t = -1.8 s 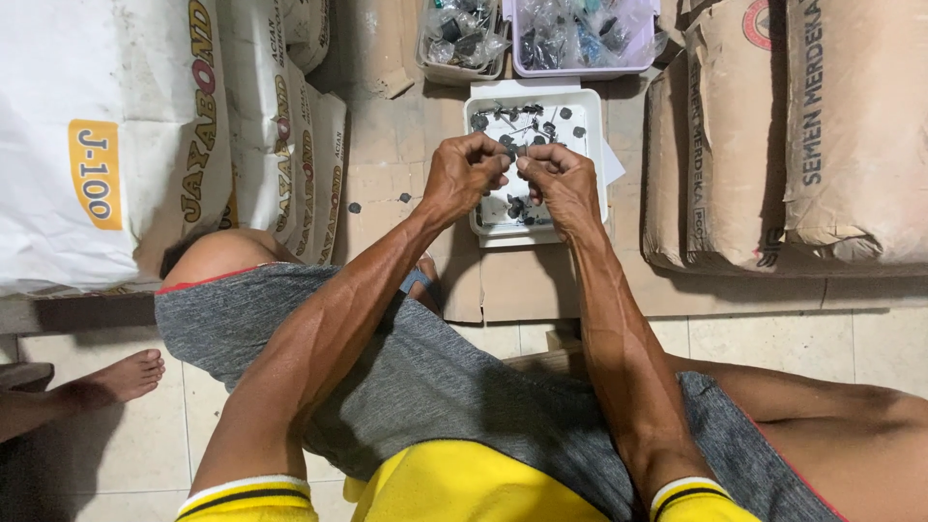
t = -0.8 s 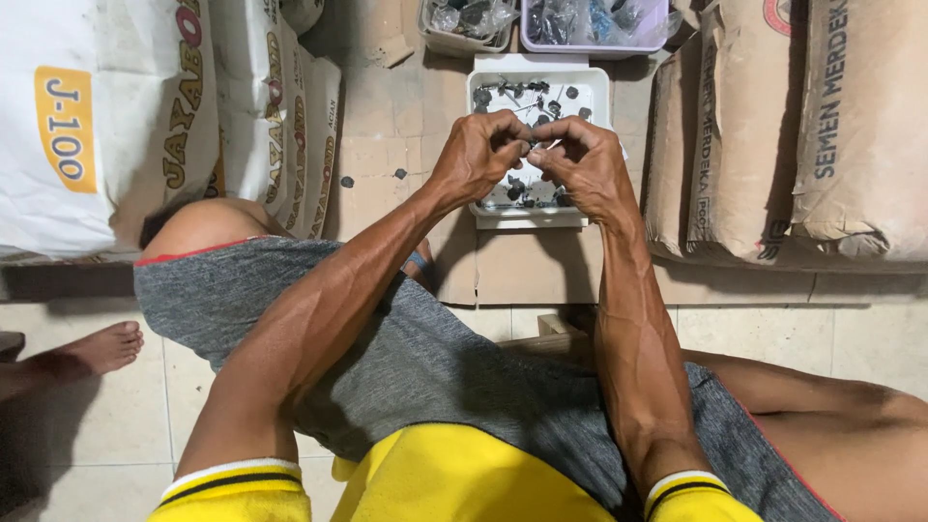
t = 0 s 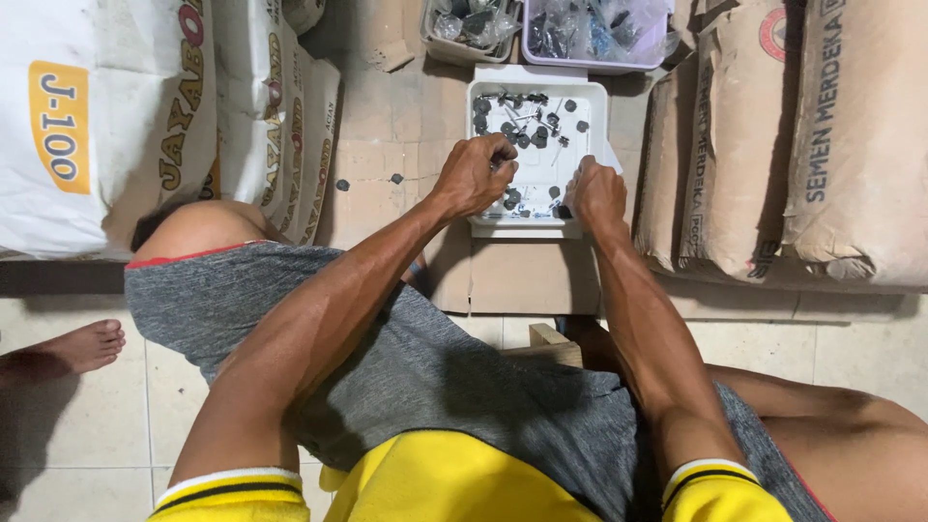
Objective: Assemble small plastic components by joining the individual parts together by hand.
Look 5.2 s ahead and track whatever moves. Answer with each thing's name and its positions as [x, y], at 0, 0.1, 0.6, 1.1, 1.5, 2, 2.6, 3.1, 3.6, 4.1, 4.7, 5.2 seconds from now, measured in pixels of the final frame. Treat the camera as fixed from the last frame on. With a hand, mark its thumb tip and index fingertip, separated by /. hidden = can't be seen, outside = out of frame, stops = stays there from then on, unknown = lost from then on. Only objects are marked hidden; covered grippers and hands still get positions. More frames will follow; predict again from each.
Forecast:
black plastic cap with metal pin: hidden hidden hidden [511, 196] [528, 160] [515, 152] [520, 157] [503, 146] [557, 155] [556, 189] hidden hidden
left hand: [510, 165]/[515, 158] [509, 163]/[515, 158] [507, 160]/[513, 159] [506, 159]/[512, 158] [509, 162]/[514, 149] [504, 152]/[509, 148] [510, 161]/[513, 156] [506, 151]/[509, 150] [511, 150]/[522, 137] [568, 80]/[571, 88] outside outside/[543, 1]
right hand: [575, 184]/[581, 178] [576, 183]/[580, 179] [525, 199]/[523, 192] [522, 200]/[521, 196] [534, 165]/[534, 163] [530, 156]/[553, 131] [530, 153]/[532, 136] [516, 161]/[511, 143] [555, 162]/[558, 153] [557, 185]/[567, 195] [510, 181]/[507, 177] [513, 150]/[520, 144]

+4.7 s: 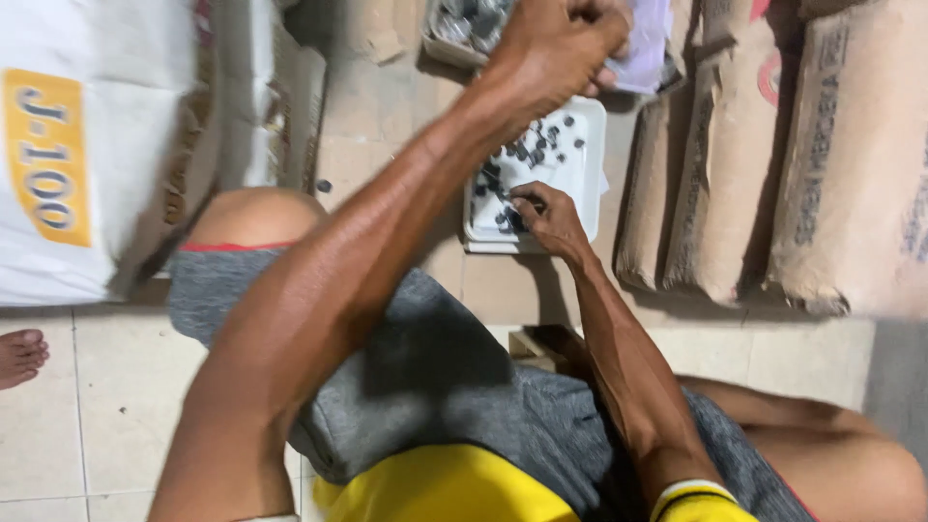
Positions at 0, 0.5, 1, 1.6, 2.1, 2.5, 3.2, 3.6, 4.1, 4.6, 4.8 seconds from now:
black plastic cap with metal pin: hidden hidden [595, 120] [594, 137] [574, 148] [549, 163] hidden hidden hidden hidden hidden
left hand: [627, 25]/[623, 41] [595, 41]/[598, 49] [582, 93]/[586, 85] [605, 123]/[592, 125] [580, 147]/[567, 147] [542, 180]/[544, 183] [525, 153]/[536, 130] [535, 149]/[540, 131] [563, 130]/[554, 126] [562, 131]/[557, 124] [561, 136]/[556, 133]
right hand: [515, 204]/[511, 199] [518, 172]/[524, 167] [594, 136]/[599, 126] [598, 144]/[594, 142] [581, 150]/[581, 147] [560, 173]/[566, 172] [554, 198]/[552, 184] [554, 189]/[553, 185] [560, 146]/[557, 139] stops

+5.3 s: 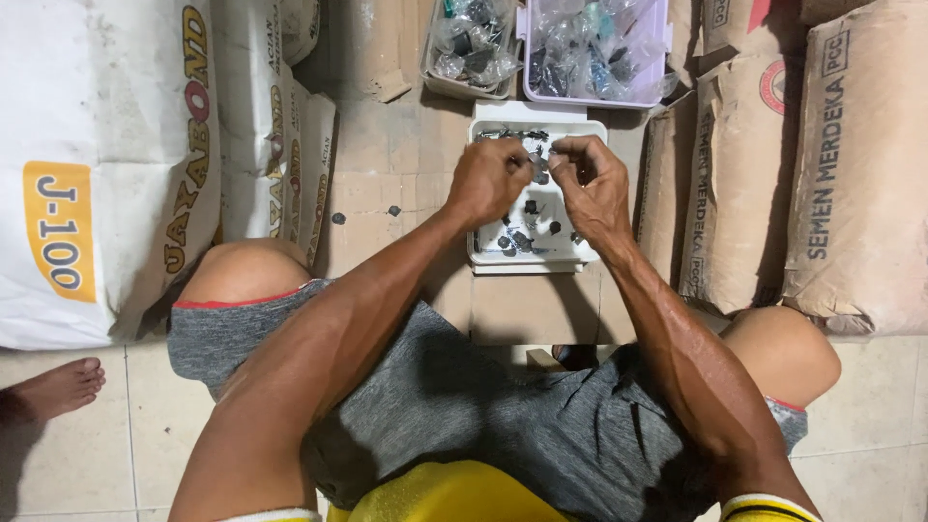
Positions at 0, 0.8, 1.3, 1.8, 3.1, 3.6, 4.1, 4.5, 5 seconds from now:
black plastic cap with metal pin: [542, 162] [545, 179] [572, 180] [583, 194] hidden hidden hidden hidden hidden
left hand: [528, 172]/[532, 174] [530, 179]/[529, 184] [544, 183]/[543, 181] [534, 142]/[533, 151] [561, 160]/[554, 152] [540, 191]/[537, 184] [571, 93]/[579, 84] [570, 81]/[583, 72] [575, 129]/[597, 124]
right hand: [549, 163]/[552, 153] [548, 187]/[545, 177] [565, 180]/[574, 171] [566, 198]/[569, 194] [574, 163]/[569, 169] [583, 171]/[581, 163] [545, 193]/[546, 183] [535, 188]/[541, 186] [603, 168]/[609, 173]

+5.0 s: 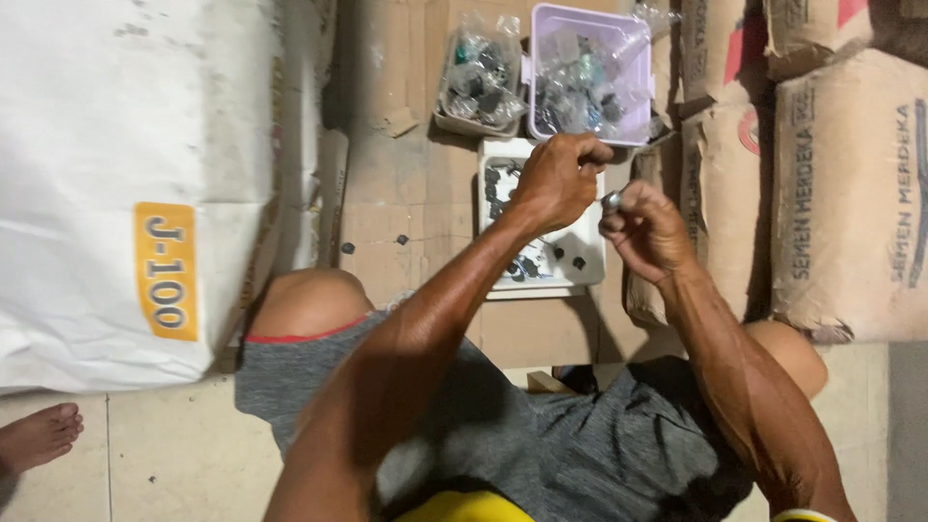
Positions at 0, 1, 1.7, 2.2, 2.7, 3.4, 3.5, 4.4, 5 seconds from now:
black plastic cap with metal pin: [612, 200] [589, 205] [582, 203] [556, 211] hidden hidden hidden hidden hidden
black plastic cap with metal pin: hidden hidden hidden hidden hidden [599, 199] [591, 206] [577, 211] [571, 220]
left hand: [596, 169]/[615, 164] [590, 215]/[602, 196] [549, 196]/[555, 201] [538, 166]/[544, 159] [556, 179]/[559, 185] [581, 207]/[578, 213] [578, 213]/[577, 219] [546, 219]/[542, 211] [543, 207]/[546, 202]
right hand: [615, 202]/[620, 206] [595, 204]/[597, 194] [586, 212]/[588, 205] [548, 217]/[547, 203] [554, 215]/[557, 211] [607, 208]/[609, 185] [600, 216]/[603, 194] [582, 214]/[580, 211] [569, 230]/[566, 222]

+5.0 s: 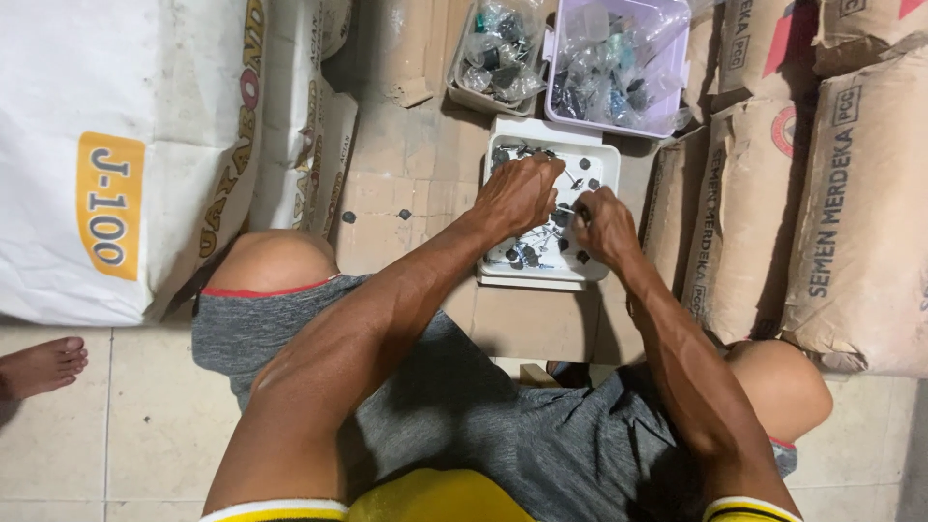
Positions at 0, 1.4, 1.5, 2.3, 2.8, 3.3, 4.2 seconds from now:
left hand: [548, 190]/[552, 186] [551, 187]/[554, 179] [553, 178]/[556, 171] [553, 182]/[554, 185] [563, 200]/[562, 189] [536, 188]/[532, 189] [562, 177]/[568, 167]
right hand: [577, 219]/[575, 211] [580, 202]/[575, 196] [576, 207]/[570, 192] [589, 182]/[587, 163] [577, 186]/[580, 176] [583, 196]/[580, 189] [589, 183]/[597, 170]

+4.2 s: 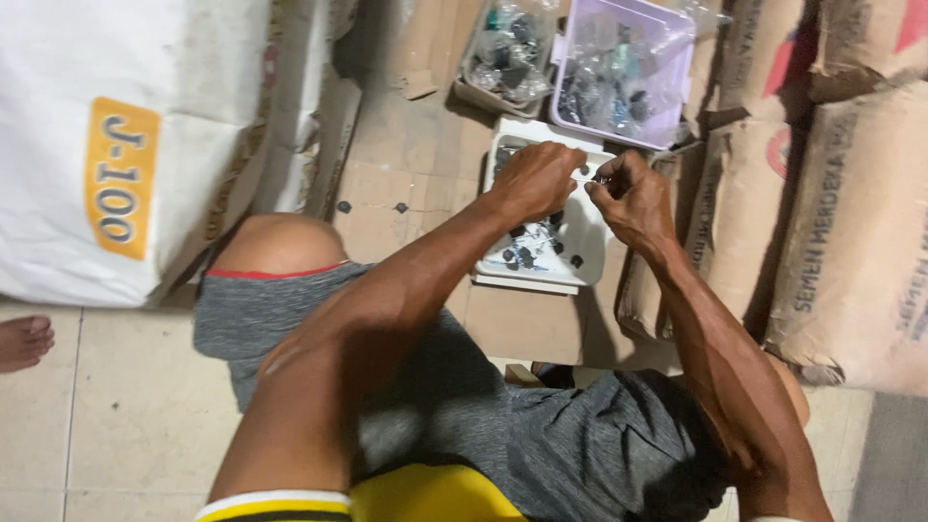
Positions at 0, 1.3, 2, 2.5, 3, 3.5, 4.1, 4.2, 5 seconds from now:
black plastic cap with metal pin: hidden hidden hidden hidden [623, 176] [638, 183] [654, 183] [656, 191] [621, 213]
left hand: [568, 182]/[573, 172] [596, 205]/[605, 192] [585, 120]/[594, 111] [619, 138]/[625, 136] [610, 176]/[621, 159] [644, 189]/[630, 177] [660, 184]/[639, 169] [663, 196]/[643, 181] [600, 224]/[606, 219]
right hand: [591, 189]/[600, 177] [602, 202]/[605, 190] [566, 205]/[562, 197] [546, 176]/[544, 177] [620, 191]/[620, 185] [638, 205]/[637, 194] [653, 206]/[653, 192] [653, 209]/[654, 195] [637, 224]/[639, 213]

